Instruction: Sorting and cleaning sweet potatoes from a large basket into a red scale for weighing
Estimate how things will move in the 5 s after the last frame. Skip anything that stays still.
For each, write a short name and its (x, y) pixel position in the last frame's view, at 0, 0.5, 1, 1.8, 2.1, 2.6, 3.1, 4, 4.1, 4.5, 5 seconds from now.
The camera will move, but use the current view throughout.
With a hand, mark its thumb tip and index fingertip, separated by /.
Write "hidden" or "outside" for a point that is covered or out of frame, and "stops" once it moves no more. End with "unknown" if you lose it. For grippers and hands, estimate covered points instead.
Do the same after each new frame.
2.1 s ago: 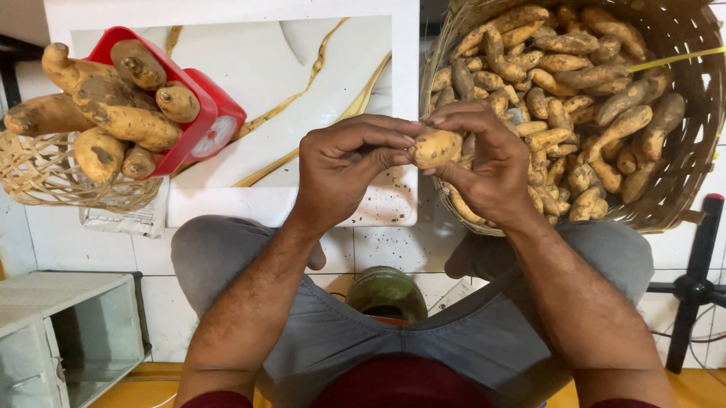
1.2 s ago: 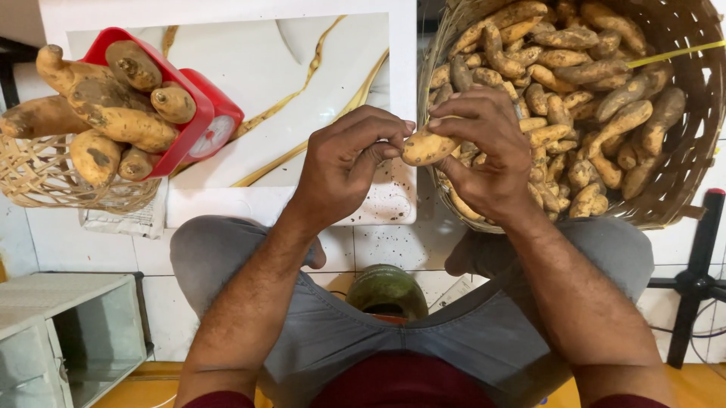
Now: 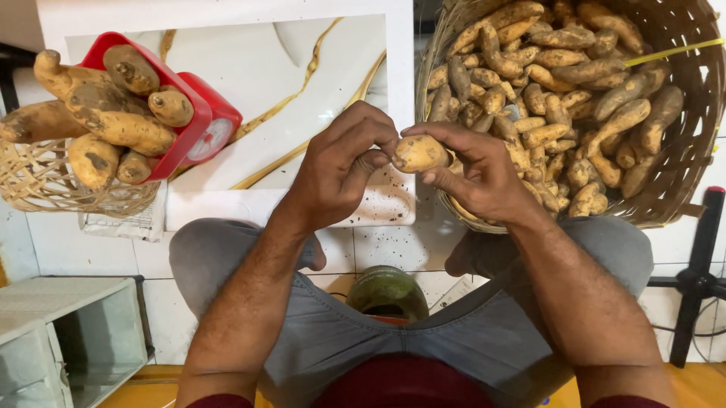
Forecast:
left hand: (386, 145)/(391, 158) (413, 166)/(414, 128) (402, 157)/(379, 125) (388, 141)/(388, 148) (389, 139)/(384, 142) (383, 133)/(385, 142) (378, 133)/(381, 140) (417, 171)/(423, 152) (415, 166)/(416, 125) (406, 159)/(377, 117) (405, 154)/(411, 136)
right hand: (420, 176)/(410, 137) (410, 173)/(423, 125) (424, 163)/(427, 122) (450, 149)/(419, 171) (433, 163)/(418, 157) (423, 158)/(417, 154) (434, 149)/(422, 164) (439, 151)/(416, 165) (424, 162)/(406, 150) (413, 167)/(424, 129) (427, 158)/(429, 146)

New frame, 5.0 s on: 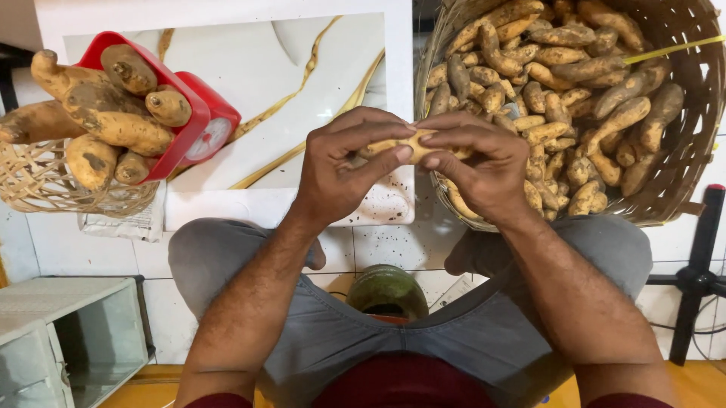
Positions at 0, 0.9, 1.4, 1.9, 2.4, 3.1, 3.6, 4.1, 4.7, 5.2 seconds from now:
elongated yellow sweet potato: (414, 146) (409, 148) (426, 156) (423, 167) (420, 156) (391, 135) (388, 134) (390, 133) (382, 150) (378, 158)
left hand: (405, 153)/(410, 135) (406, 163)/(410, 138) (412, 150)/(437, 148) (412, 154)/(433, 166) (418, 158)/(436, 142) (411, 150)/(411, 121) (408, 141)/(407, 121) (413, 146)/(408, 115) (398, 155)/(398, 138) (391, 154)/(388, 155)
right hand: (427, 157)/(429, 145) (451, 138)/(444, 116) (468, 121)/(446, 117) (465, 134)/(449, 124) (446, 151)/(445, 138) (449, 148)/(450, 144) (442, 141)/(446, 143) (455, 140)/(454, 132) (441, 149)/(434, 148) (431, 156)/(427, 155)

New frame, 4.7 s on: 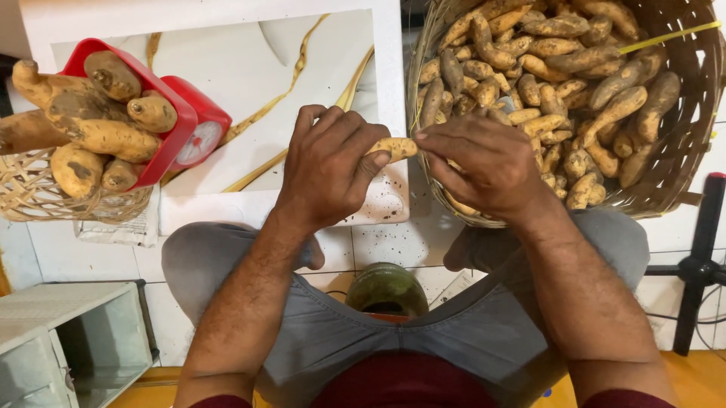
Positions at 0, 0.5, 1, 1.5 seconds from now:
elongated yellow sweet potato: (372, 150) (368, 157) (366, 158) (371, 166)
left hand: (388, 154)/(388, 136) (380, 153)/(379, 154) (379, 147)/(379, 158) (384, 154)/(381, 166)
right hand: (432, 146)/(425, 145) (423, 154)/(419, 152) (419, 156)/(416, 161) (413, 168)/(417, 171)

